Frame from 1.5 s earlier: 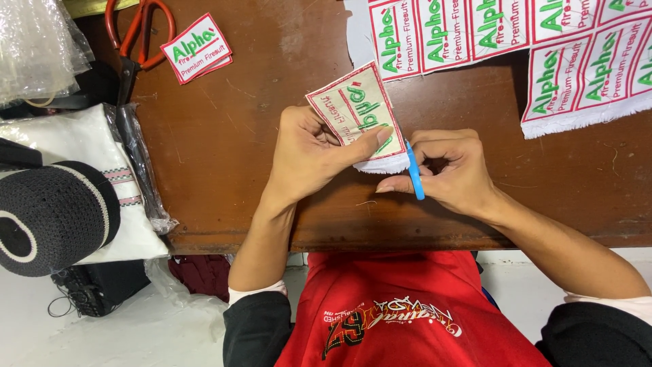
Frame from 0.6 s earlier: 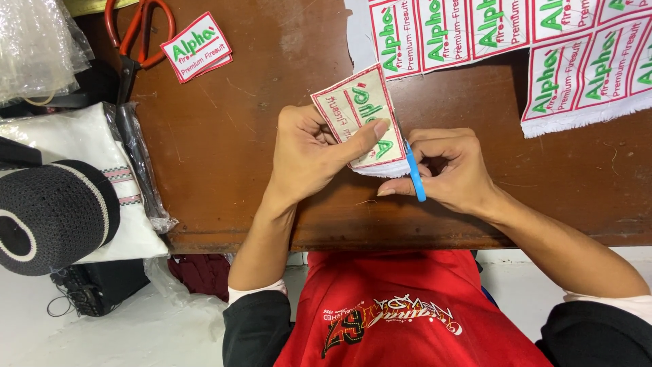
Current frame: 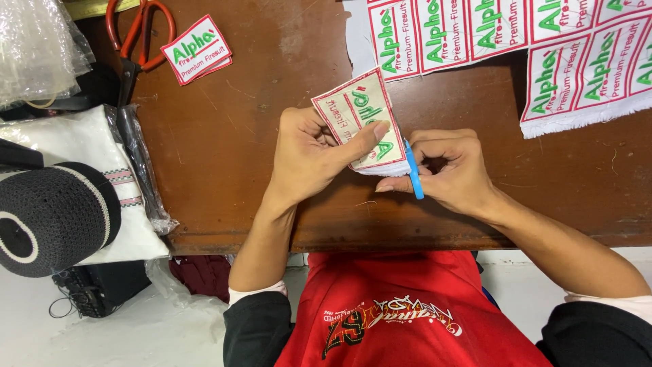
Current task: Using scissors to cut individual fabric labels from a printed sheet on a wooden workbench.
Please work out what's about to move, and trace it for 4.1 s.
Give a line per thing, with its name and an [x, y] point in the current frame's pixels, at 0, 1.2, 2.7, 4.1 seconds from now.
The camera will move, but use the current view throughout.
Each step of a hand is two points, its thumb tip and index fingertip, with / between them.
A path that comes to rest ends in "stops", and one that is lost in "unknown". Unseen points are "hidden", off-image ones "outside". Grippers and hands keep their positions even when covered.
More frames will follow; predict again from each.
embroidered Alpha label with frayed edge: [362, 121] [369, 131] [370, 133] [374, 137]
left hand: [382, 126]/[366, 147] [387, 132]/[387, 140] [384, 130]/[379, 122] [389, 134]/[383, 128]
right hand: [379, 189]/[424, 183] [385, 178]/[427, 180] [390, 176]/[427, 180] [390, 174]/[430, 181]

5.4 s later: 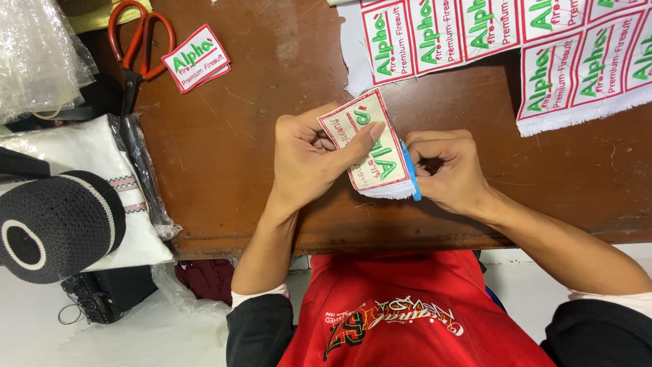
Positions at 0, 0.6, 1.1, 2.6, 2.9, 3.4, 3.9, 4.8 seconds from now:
embroidered Alpha label with frayed edge: [367, 143] [370, 147] [369, 146] [370, 154] stops

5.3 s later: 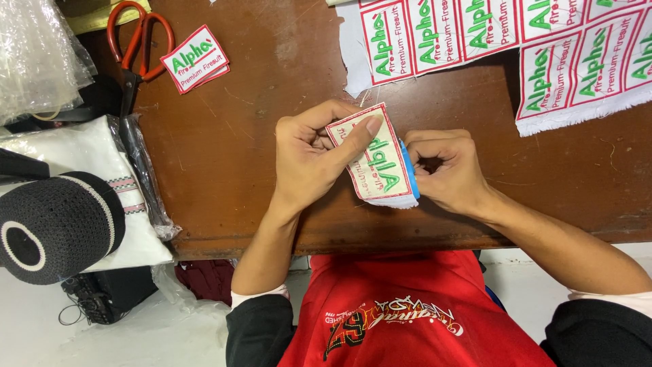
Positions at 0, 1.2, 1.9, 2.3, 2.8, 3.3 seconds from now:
embroidered Alpha label with frayed edge: [372, 155] [376, 166] [375, 164] [377, 169] stops
left hand: [375, 126]/[372, 126] [380, 133]/[378, 132] [380, 132]/[380, 131] [382, 135]/[381, 133] [383, 135]/[383, 135] [385, 134]/[382, 140]
right hand: [383, 170]/[420, 183] [383, 174]/[421, 181] [385, 168]/[421, 180] [385, 172]/[419, 182] [385, 171]/[420, 182] [400, 162]/[424, 177]

